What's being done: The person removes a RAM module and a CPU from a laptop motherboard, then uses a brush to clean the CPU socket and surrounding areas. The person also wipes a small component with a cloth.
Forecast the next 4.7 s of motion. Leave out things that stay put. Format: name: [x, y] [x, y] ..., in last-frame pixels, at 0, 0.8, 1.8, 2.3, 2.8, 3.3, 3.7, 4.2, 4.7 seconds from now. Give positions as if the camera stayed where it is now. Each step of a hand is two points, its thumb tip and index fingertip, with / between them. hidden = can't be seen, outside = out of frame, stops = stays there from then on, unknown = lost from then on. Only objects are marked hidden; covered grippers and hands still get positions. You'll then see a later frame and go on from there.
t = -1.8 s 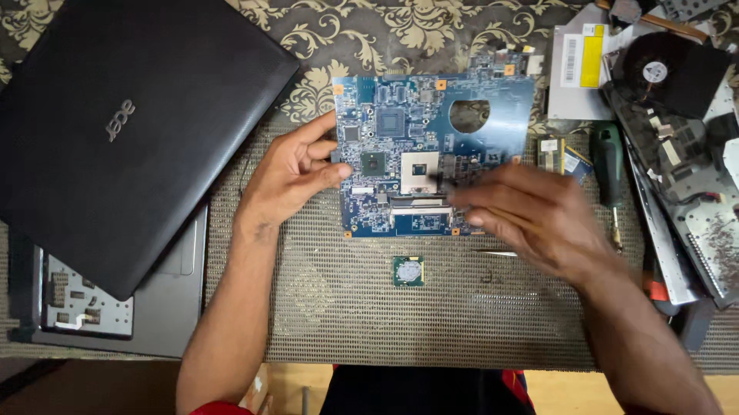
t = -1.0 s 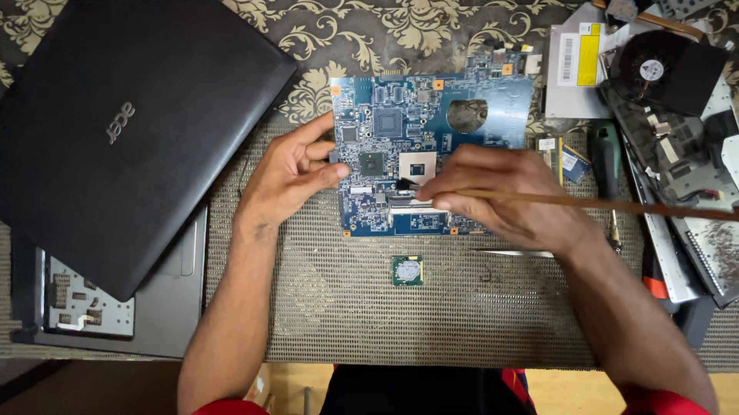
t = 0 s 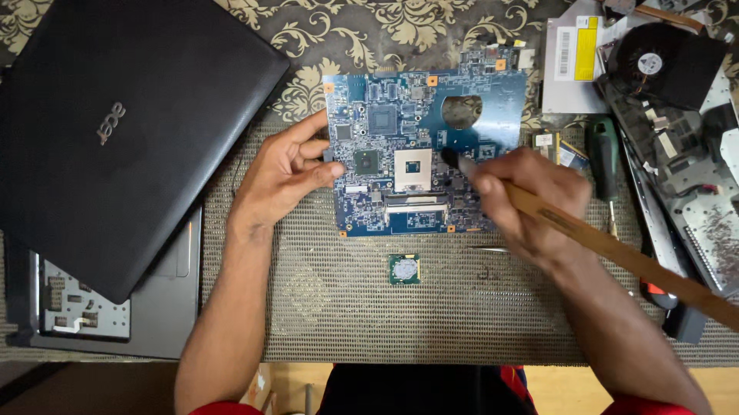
long wooden-handled brush: [589, 236] [581, 181] [573, 190] [584, 213] [600, 214] [675, 163] [630, 131] stops
left hand: [339, 175]/[330, 111] [338, 175]/[332, 113] [340, 175]/[334, 109] [338, 174]/[333, 114] [341, 175]/[335, 111] [340, 175]/[332, 110] [343, 174]/[345, 110] [344, 170]/[346, 110] [334, 157]/[318, 107]
right hand: [480, 178]/[485, 189] [497, 176]/[482, 202] [472, 145]/[478, 146] [473, 202]/[464, 209] [489, 172]/[488, 193] [618, 170]/[601, 199] [610, 177]/[642, 142] [518, 176]/[524, 130] [510, 170]/[509, 123]

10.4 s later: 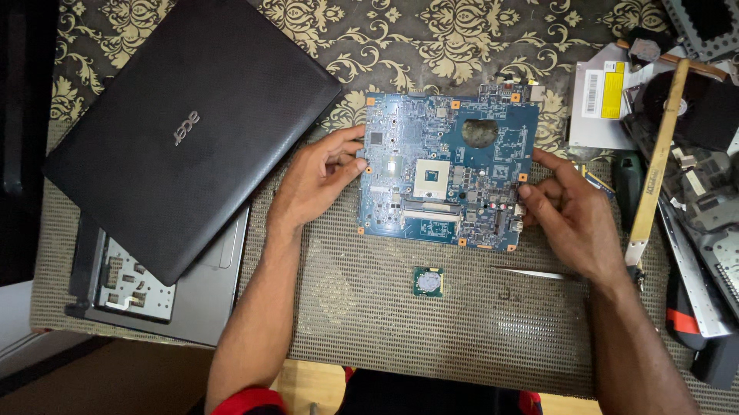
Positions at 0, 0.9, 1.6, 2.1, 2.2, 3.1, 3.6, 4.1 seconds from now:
small power jack cable with white plug: [521, 81] [521, 81] [502, 80] [500, 82] [502, 78] [486, 88] [486, 87] [487, 81]
left hand: [366, 166]/[371, 127] [371, 171]/[366, 142] [480, 90]/[483, 83] [483, 80]/[481, 80] [482, 73]/[477, 79] [470, 133]/[474, 91] stops
right hand: [526, 190]/[531, 153] [515, 194]/[520, 159] [512, 81]/[501, 70] [503, 76]/[506, 76] [514, 82]/[493, 79] [492, 81]/[497, 85] [488, 80]/[495, 83] [488, 76]/[492, 75]

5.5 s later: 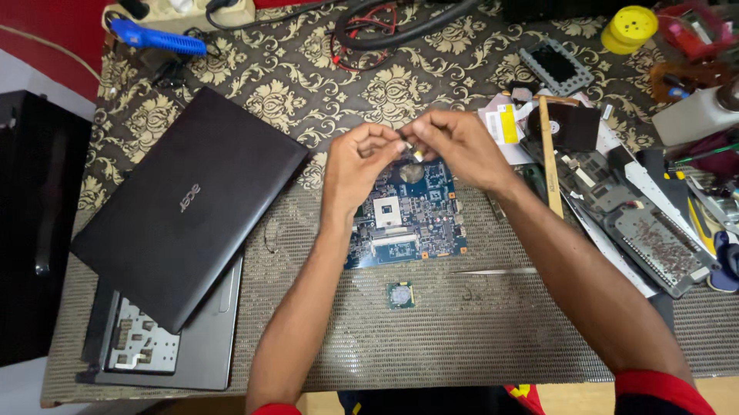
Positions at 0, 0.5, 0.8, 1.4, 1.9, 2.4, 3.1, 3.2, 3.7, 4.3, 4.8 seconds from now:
small power jack cable with white plug: [411, 149] [409, 141] [401, 150] [405, 152] [403, 161] [407, 168] [395, 164] [397, 165] [411, 165] stops
left hand: [402, 147]/[396, 135] [399, 160]/[396, 151] [395, 160]/[393, 148] [391, 160]/[390, 149] [404, 171]/[395, 157] [403, 172]/[402, 167] [395, 175]/[400, 174] [396, 173]/[402, 174] [402, 174]/[404, 175] stops
right hand: [416, 127]/[408, 133] [426, 145]/[417, 132] [415, 167]/[403, 149] [412, 150]/[406, 147] [406, 164]/[409, 157] [408, 162]/[402, 155] [400, 168]/[394, 157] [398, 167]/[391, 157] [418, 164]/[402, 157] [404, 172]/[395, 166] [411, 168]/[406, 163]

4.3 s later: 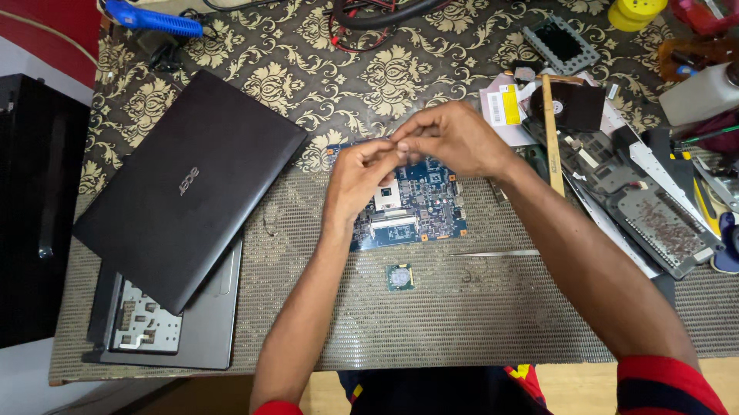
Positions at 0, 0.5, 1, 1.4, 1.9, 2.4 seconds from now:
small power jack cable with white plug: [401, 148] [404, 146] [403, 150] [431, 133] [396, 150] [393, 157]
left hand: [401, 156]/[400, 151] [400, 155]/[401, 155] [396, 149]/[399, 156] [360, 160]/[361, 158] [386, 166]/[392, 160] [391, 164]/[392, 169]
right hand: [401, 151]/[393, 145] [409, 147]/[404, 142] [411, 158]/[393, 132] [439, 135]/[429, 128] [403, 149]/[389, 139] [403, 156]/[389, 149]

